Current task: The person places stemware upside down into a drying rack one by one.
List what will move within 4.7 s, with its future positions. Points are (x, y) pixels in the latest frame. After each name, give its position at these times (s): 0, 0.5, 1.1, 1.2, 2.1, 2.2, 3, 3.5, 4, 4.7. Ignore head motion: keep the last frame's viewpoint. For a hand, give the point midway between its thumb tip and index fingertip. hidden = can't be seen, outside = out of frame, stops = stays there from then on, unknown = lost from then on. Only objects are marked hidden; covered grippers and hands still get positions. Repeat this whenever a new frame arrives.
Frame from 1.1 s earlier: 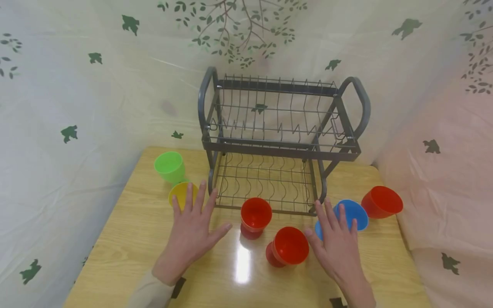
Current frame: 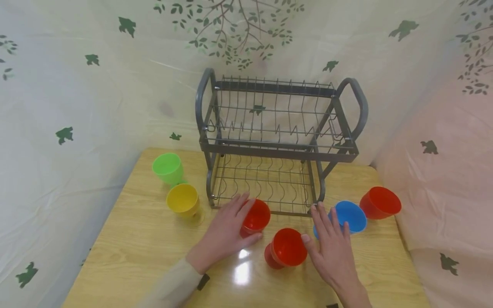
red plastic wine glass: (255, 219) (255, 218) (238, 219) (235, 219) (236, 212) (238, 212) (256, 205) (263, 204) (269, 205) (275, 204)
left hand: (259, 216) (262, 213) (241, 214) (237, 214) (213, 207) (213, 207) (224, 200) (232, 200) (237, 200) (244, 202)
right hand: (308, 219) (308, 219) (305, 215) (303, 214) (302, 211) (303, 211) (293, 210) (281, 210) (276, 208) (282, 206)

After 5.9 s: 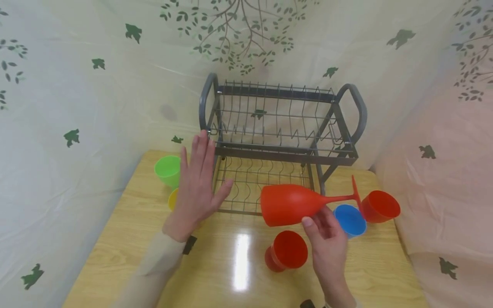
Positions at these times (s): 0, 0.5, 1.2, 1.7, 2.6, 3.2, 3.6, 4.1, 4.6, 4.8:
red plastic wine glass: (303, 203) (314, 200) (349, 168) (364, 131) (353, 95) (338, 101) (334, 103) (332, 103) stops
right hand: (310, 205) (322, 203) (353, 173) (367, 133) (359, 92) (341, 96) (336, 100) (333, 102) (331, 104) (335, 103)

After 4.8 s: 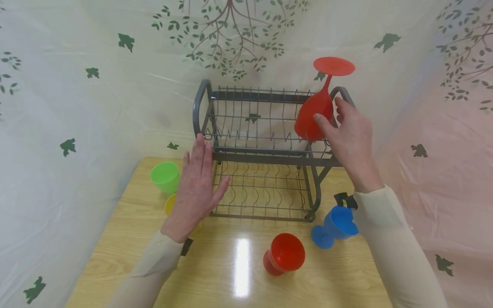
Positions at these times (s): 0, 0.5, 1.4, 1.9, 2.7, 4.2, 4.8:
red plastic wine glass: (284, 255) (284, 255) (284, 255) (284, 255) (284, 255) (289, 254) (276, 249)
right hand: (325, 106) (339, 114) (349, 176) (343, 198) (345, 214) (322, 232) (315, 231)

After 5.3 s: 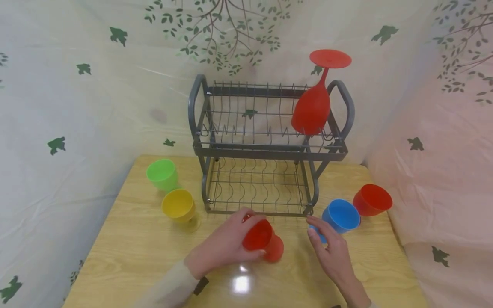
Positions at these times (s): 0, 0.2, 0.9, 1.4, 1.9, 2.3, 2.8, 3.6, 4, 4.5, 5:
red plastic wine glass: (262, 239) (258, 236) (257, 235) (253, 230) (247, 224) (250, 221) (255, 219) (262, 217) (265, 217) (268, 218) (269, 219)
left hand: (266, 235) (260, 232) (248, 226) (230, 219) (222, 215) (224, 214) (229, 213) (237, 215) (240, 218) (244, 220) (245, 222)
right hand: (309, 224) (307, 223) (298, 223) (298, 219) (291, 222) (282, 228) (270, 231) (269, 226) (272, 222) (273, 220) (274, 218)

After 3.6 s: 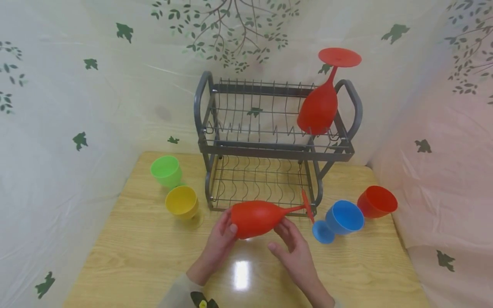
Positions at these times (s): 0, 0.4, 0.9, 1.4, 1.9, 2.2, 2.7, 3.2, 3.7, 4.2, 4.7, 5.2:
red plastic wine glass: (266, 216) (269, 216) (271, 217) (272, 218) (273, 219) (277, 218) (281, 219) (283, 217) (288, 211) (301, 194) (305, 183) (315, 162)
left hand: (240, 213) (243, 216) (248, 218) (248, 221) (247, 219) (240, 213) (223, 199) (211, 176) (211, 162) (212, 160) (213, 161) (214, 163)
right hand: (273, 226) (275, 222) (277, 219) (278, 217) (279, 218) (282, 219) (286, 220) (290, 218) (294, 214) (306, 200) (308, 185) (317, 165)

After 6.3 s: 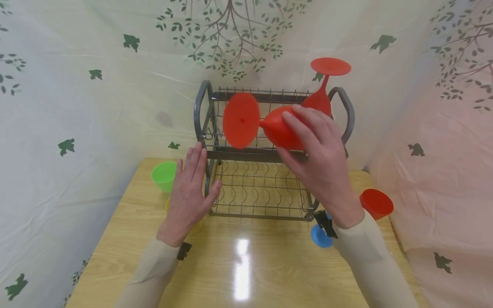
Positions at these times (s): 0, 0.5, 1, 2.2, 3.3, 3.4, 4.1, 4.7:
red plastic wine glass: (277, 127) (267, 115) (270, 106) (282, 105) stops
right hand: (282, 131) (273, 119) (275, 109) (286, 106) (281, 107) (283, 106) (295, 106) (311, 129)

